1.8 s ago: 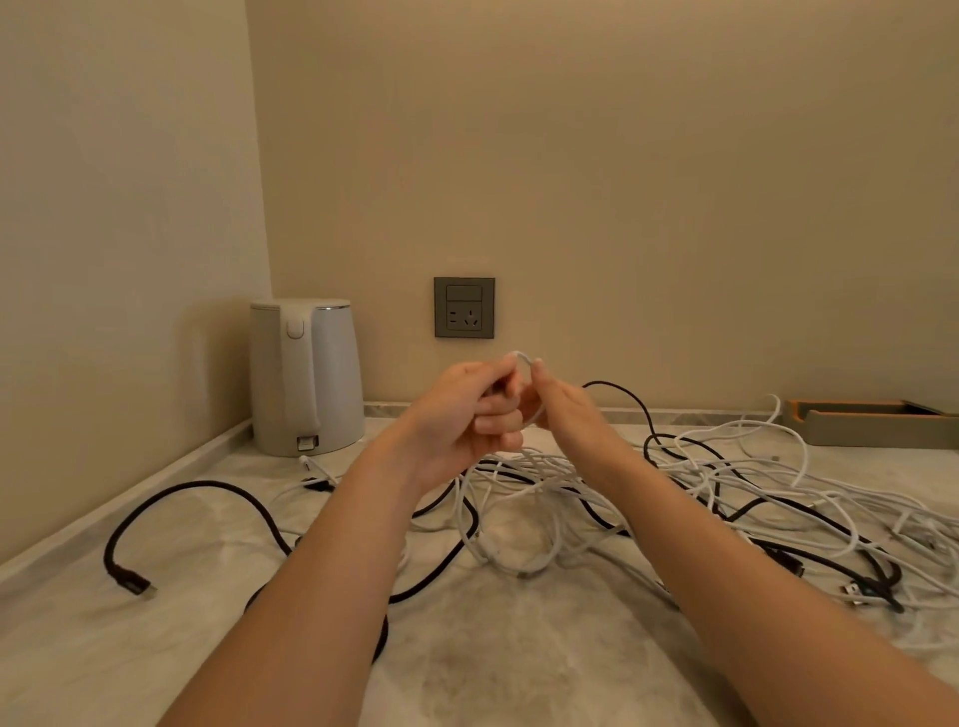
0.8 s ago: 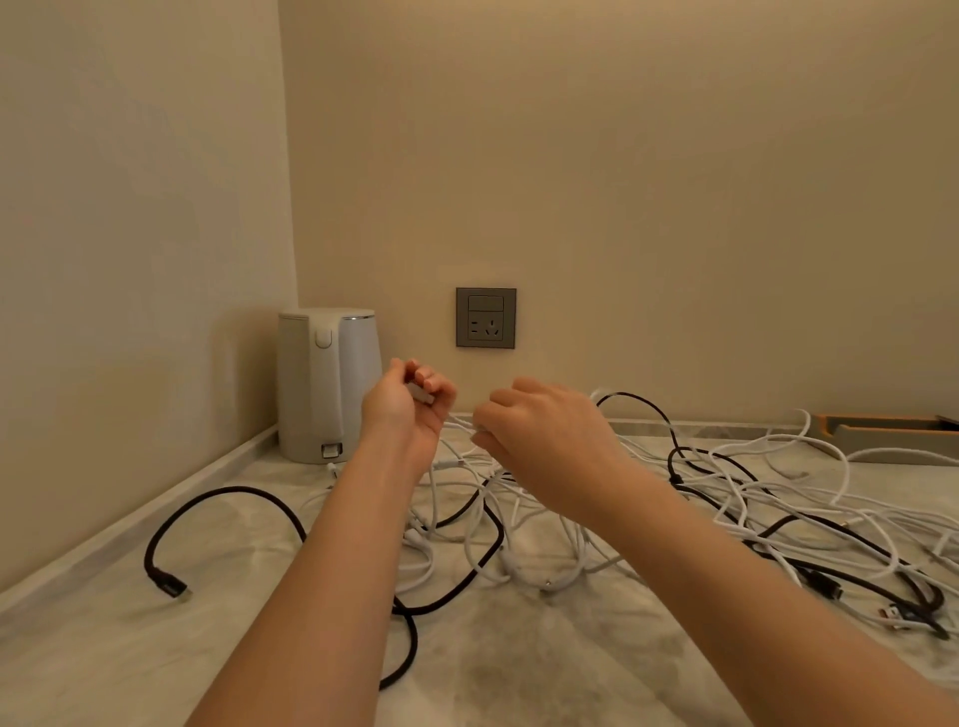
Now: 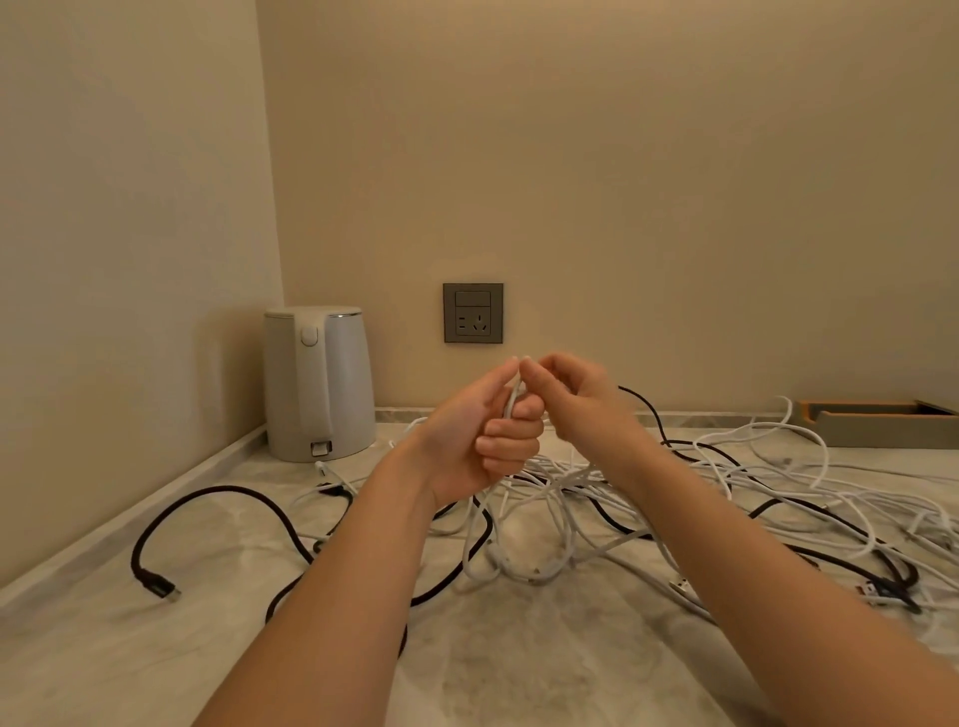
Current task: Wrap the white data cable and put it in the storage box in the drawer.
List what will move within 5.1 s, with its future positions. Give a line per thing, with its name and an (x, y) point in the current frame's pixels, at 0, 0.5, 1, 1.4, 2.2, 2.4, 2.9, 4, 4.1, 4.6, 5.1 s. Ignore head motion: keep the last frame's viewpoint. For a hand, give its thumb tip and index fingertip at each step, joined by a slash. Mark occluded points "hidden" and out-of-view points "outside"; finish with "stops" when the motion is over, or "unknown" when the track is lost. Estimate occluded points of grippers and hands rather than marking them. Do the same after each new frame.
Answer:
white data cable: (514, 393) (485, 398) (444, 401) (519, 417) (515, 411) (479, 391) (478, 413) (499, 408) (490, 403) (465, 393) (481, 407)
left hand: (527, 357)/(521, 412) (472, 345)/(480, 366) (409, 357)/(437, 367) (516, 359)/(568, 405) (512, 346)/(530, 378) (457, 337)/(484, 348) (479, 362)/(509, 388) (503, 344)/(520, 392) (484, 339)/(509, 378) (429, 349)/(467, 356) (450, 356)/(490, 376)
right hand: (521, 360)/(521, 393) (496, 406)/(510, 458) (467, 431)/(491, 457) (507, 374)/(530, 387) (527, 396)/(535, 461) (490, 439)/(510, 472) (490, 404)/(501, 415) (523, 403)/(543, 457) (519, 403)/(543, 459) (489, 422)/(521, 445) (550, 468)/(549, 485)

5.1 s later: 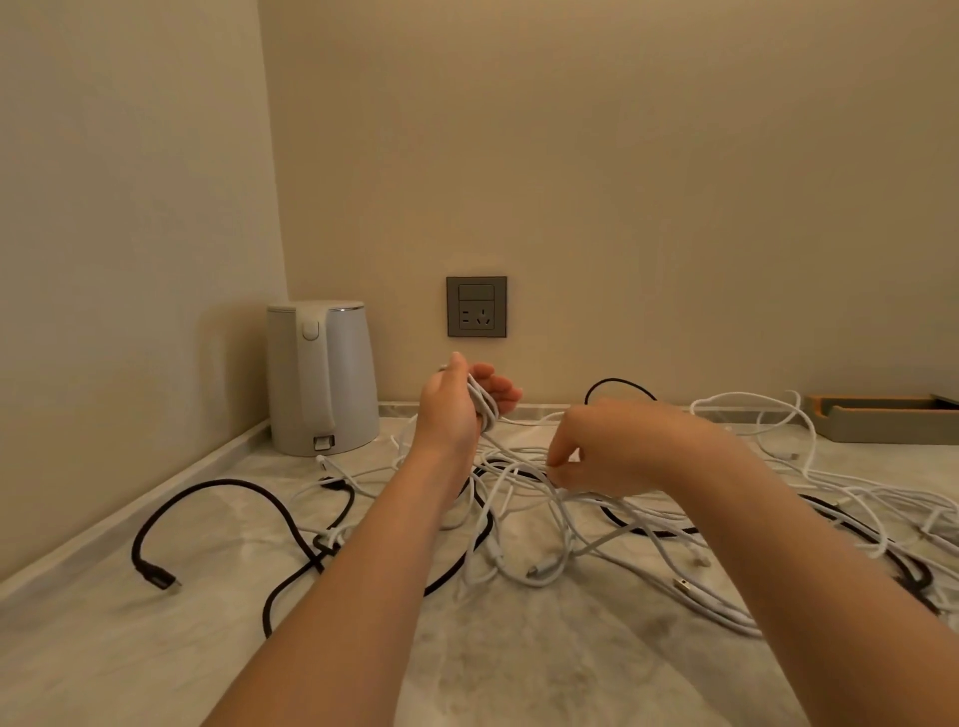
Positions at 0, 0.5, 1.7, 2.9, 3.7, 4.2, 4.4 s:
white data cable: (482, 402) (536, 423) (512, 410) (430, 399) (514, 405) stops
left hand: (452, 350)/(492, 370) (514, 342)/(577, 426) (509, 337)/(510, 399) (384, 364)/(413, 364) (511, 349)/(498, 385) (491, 333)/(501, 390) (486, 332)/(504, 385)
right hand: (552, 464)/(551, 481) (536, 358)/(565, 378) (525, 358)/(510, 400) (554, 428)/(574, 461) (527, 362)/(512, 391) (520, 363)/(526, 400) (517, 364)/(528, 398)

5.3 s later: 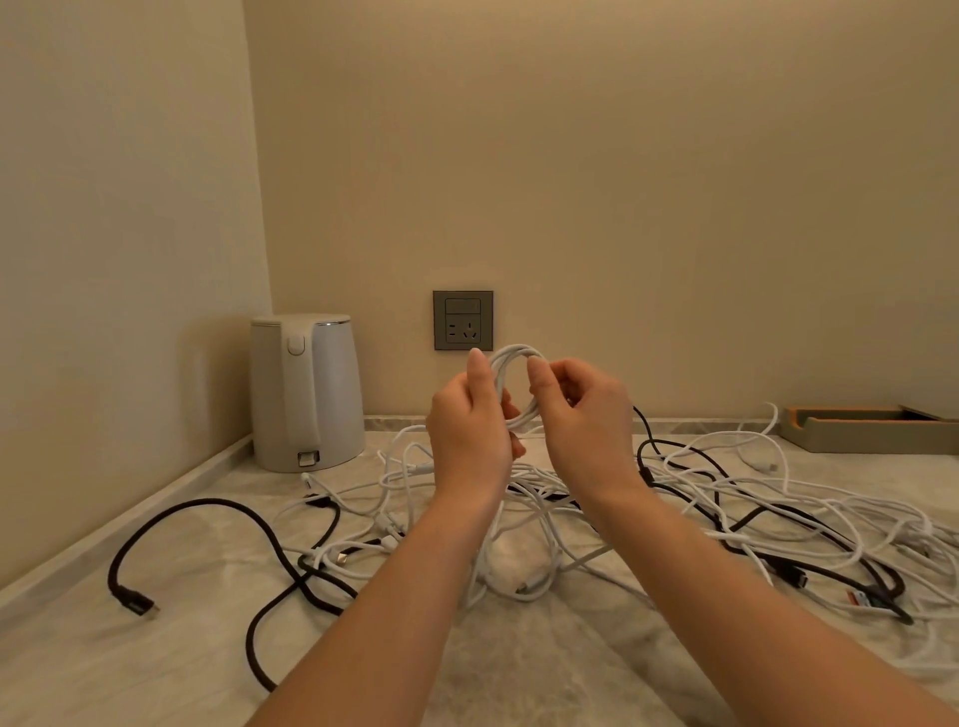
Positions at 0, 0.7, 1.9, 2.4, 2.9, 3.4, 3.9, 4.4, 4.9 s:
white data cable: (514, 387) (451, 391) (509, 434) (480, 402) (458, 433) (525, 428) (479, 404) (478, 393) (508, 408)
left hand: (470, 346)/(510, 400) (414, 374)/(429, 396) (503, 383)/(478, 429) (450, 342)/(480, 400) (430, 362)/(442, 421) (503, 370)/(513, 427) (480, 387)/(493, 403) (447, 350)/(494, 404) (490, 358)/(550, 407)
right hand: (528, 355)/(527, 394) (490, 422)/(498, 450) (488, 409)/(536, 426) (489, 405)/(504, 457) (448, 430)/(491, 449) (516, 374)/(511, 410) (490, 391)/(477, 416) (495, 374)/(489, 378) (500, 379)/(511, 395)

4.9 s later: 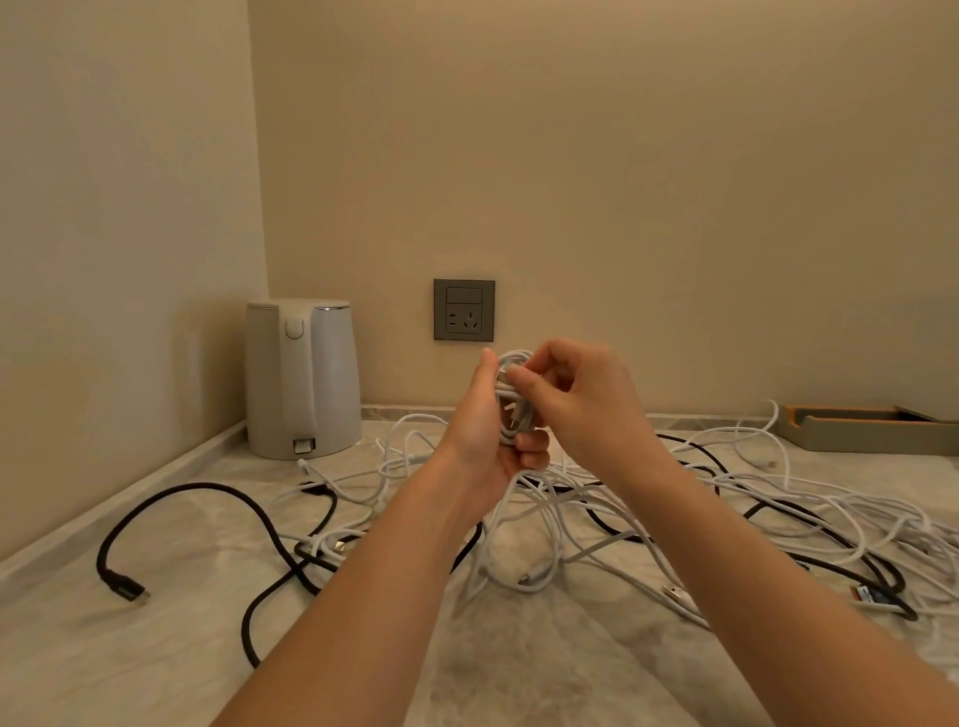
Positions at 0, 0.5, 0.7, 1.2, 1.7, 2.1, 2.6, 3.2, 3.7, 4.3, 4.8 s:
white data cable: (514, 396) (504, 398) (505, 396) (490, 390) (503, 391) (499, 386) (564, 406) outside outside outside outside
left hand: (495, 346)/(557, 396) (494, 353)/(534, 407) (498, 354)/(527, 401) (477, 347)/(519, 393) (489, 347)/(535, 393) (479, 343)/(531, 381) (540, 340)/(620, 392) outside outside outside outside
right hand: (506, 366)/(517, 383) (495, 377)/(508, 387) (508, 374)/(509, 388) (500, 377)/(501, 378) (513, 367)/(507, 380) (507, 360)/(499, 365) (572, 379)/(564, 355) outside outside outside outside

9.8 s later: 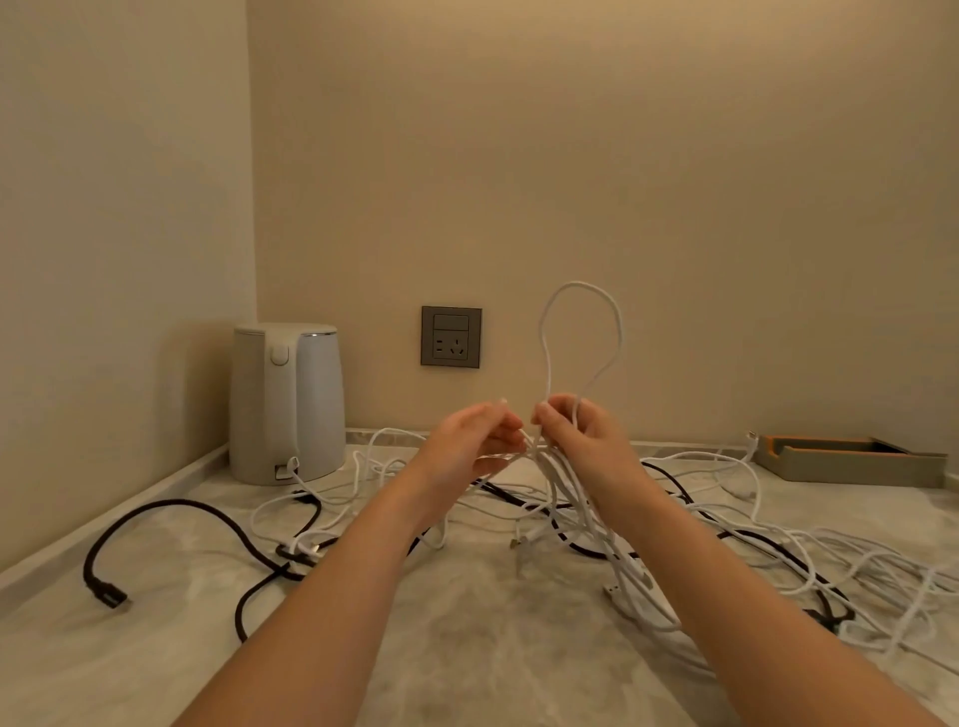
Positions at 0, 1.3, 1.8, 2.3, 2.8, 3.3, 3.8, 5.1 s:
white data cable: (569, 352) (492, 364) (518, 386) (584, 385) (564, 427) (515, 397) (422, 421) (487, 429)
left hand: (505, 399)/(525, 427) (416, 381)/(416, 389) (490, 375)/(522, 423) (518, 445)/(519, 462) (504, 466)/(497, 495) (490, 386)/(454, 439) (368, 366)/(365, 392) (511, 377)/(497, 433)
right hand: (535, 405)/(528, 421) (518, 405)/(529, 381) (520, 396)/(510, 420) (613, 360)/(597, 368) (618, 387)/(607, 394) (571, 411)/(559, 431) (444, 423)/(478, 449) (487, 422)/(470, 457)

